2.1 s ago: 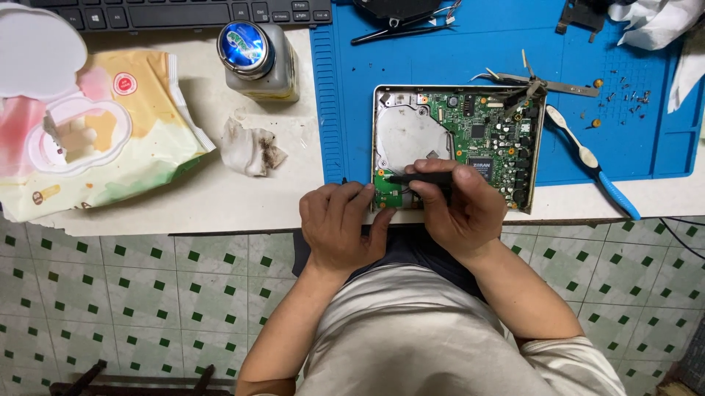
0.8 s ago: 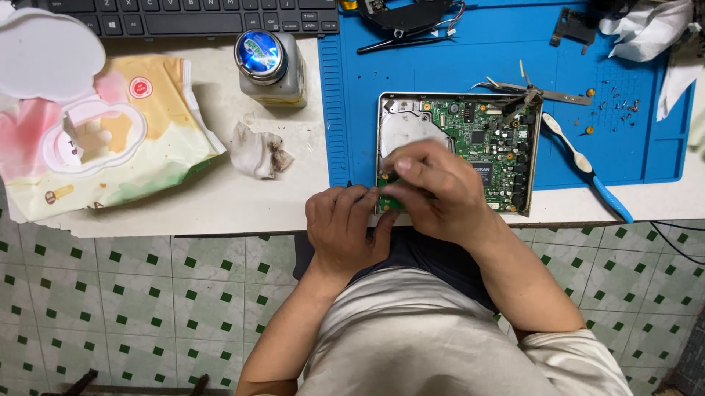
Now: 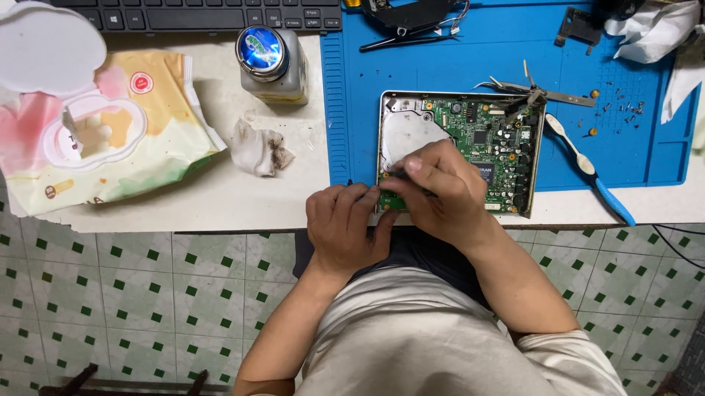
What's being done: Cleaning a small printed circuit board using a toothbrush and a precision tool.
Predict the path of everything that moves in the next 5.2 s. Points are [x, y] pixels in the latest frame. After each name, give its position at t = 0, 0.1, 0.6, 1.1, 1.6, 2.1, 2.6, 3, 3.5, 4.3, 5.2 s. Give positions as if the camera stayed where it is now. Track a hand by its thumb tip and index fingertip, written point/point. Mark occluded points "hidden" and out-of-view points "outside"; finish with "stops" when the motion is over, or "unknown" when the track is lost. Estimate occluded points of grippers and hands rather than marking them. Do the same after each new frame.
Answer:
black precision screwdriver: [403, 172] [399, 180] [407, 172] [406, 176] [413, 174] [422, 167] [446, 158] [467, 152] [409, 229] [412, 226] [420, 223]
left hand: [398, 209]/[379, 192] [397, 208]/[378, 192] [398, 208]/[379, 192] [397, 209]/[379, 192] [402, 210]/[379, 191] [400, 213]/[379, 191] [406, 205]/[390, 181] [403, 190]/[401, 187] [385, 239]/[390, 235] [390, 240]/[394, 236] [393, 240]/[395, 238]
right hand: [390, 180]/[409, 162] [390, 183]/[398, 173] [388, 180]/[416, 159] [388, 185]/[410, 166] [396, 181]/[414, 161] [403, 177]/[439, 146] [425, 177]/[482, 130] [436, 176]/[508, 124] [408, 230]/[410, 210] [402, 224]/[408, 210] [406, 215]/[408, 205]

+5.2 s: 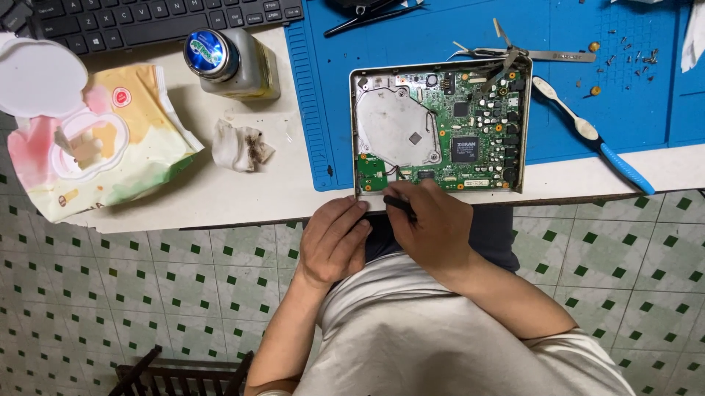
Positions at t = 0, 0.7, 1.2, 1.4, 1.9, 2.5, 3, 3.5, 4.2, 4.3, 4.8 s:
black precision screwdriver: [401, 206] [399, 199] [391, 210] [391, 211] [396, 215] [394, 216] [396, 221] [398, 216] [393, 183] [394, 185] [394, 189]
right hand: [386, 199]/[388, 188] [392, 196]/[393, 177] [389, 204]/[388, 189] [391, 205]/[390, 188] [402, 214]/[392, 190] [407, 214]/[388, 196] [404, 219]/[390, 193] [402, 219]/[392, 191] [383, 192]/[378, 162] stops

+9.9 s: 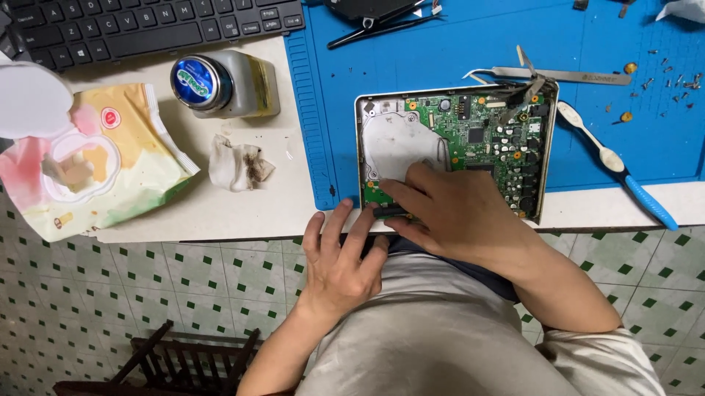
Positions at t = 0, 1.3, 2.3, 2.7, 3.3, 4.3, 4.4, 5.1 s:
black precision screwdriver: [393, 211] [391, 218] [394, 219] [394, 220] [394, 218] [394, 216] [394, 216] [388, 290]
left hand: [378, 243]/[383, 245] [378, 235]/[381, 239] [379, 238]/[382, 239] [359, 244]/[365, 250] [351, 240]/[364, 244] [370, 239]/[366, 246] [372, 238]/[366, 247] [379, 247]/[366, 249]
right hand: [389, 220]/[386, 189] [392, 215]/[382, 194] [394, 219]/[386, 195] [392, 222]/[390, 195] [388, 222]/[387, 195] [389, 222]/[389, 199] [388, 222]/[386, 197] [389, 262]/[368, 254]

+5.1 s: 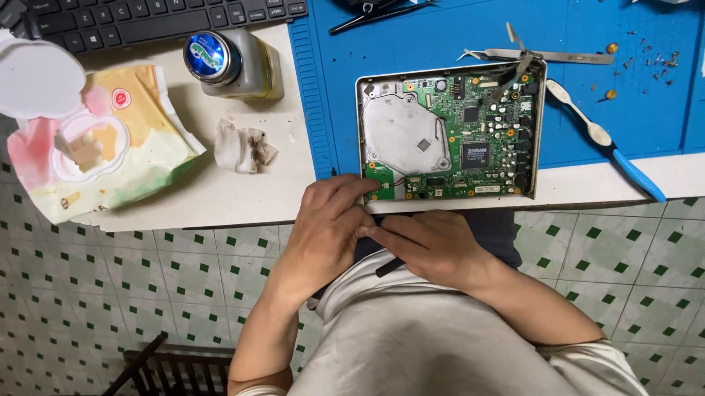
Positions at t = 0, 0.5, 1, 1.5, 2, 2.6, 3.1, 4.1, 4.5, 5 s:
black precision screwdriver: [391, 266] [395, 267] [387, 260] [403, 248] [444, 183] [451, 164] [503, 143] [490, 162] [493, 150] [475, 146]
left hand: [382, 223]/[369, 226] [381, 229]/[370, 232] [377, 225]/[372, 229] [379, 219]/[371, 215] [395, 163]/[401, 154] [389, 153]/[389, 146] [377, 129]/[375, 137] [370, 131]/[377, 138] [366, 133]/[377, 147] [371, 134]/[379, 151]
right hand: [392, 239]/[371, 232] [394, 245]/[373, 233] [382, 239]/[369, 225] [379, 220]/[375, 215] [401, 162]/[399, 156] [397, 144]/[406, 135] [495, 140]/[447, 136] [467, 174]/[449, 149] [481, 155]/[524, 143] [458, 151]/[504, 136]

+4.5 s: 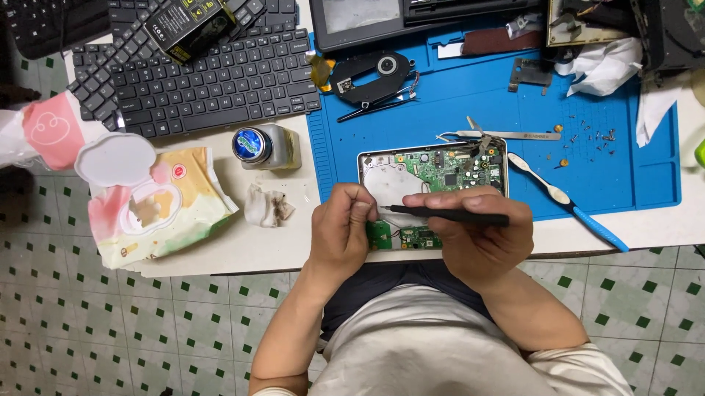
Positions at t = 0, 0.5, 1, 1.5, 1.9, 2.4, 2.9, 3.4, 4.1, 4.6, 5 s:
black precision screwdriver: [449, 215] [438, 211] [430, 212] [436, 202] [441, 196] [433, 178] [441, 163] [418, 163] [414, 157] [424, 162] [427, 164]
left hand: [361, 199]/[370, 209] [365, 200]/[372, 212] [367, 206]/[373, 216] [372, 211]/[378, 221] [377, 209]/[381, 215] [373, 198]/[380, 200] [366, 190]/[375, 192] [356, 202]/[358, 200] [357, 205]/[359, 203] [383, 198]/[372, 188] [379, 195]/[380, 193]
right hand: [442, 218]/[469, 210] [427, 215]/[457, 204] [418, 215]/[434, 203] [436, 206]/[436, 189] [430, 204]/[455, 183] [422, 190]/[475, 155] [430, 175]/[484, 137] [412, 175]/[441, 136] [410, 168]/[437, 129] [420, 174]/[459, 131] [420, 181]/[455, 138]

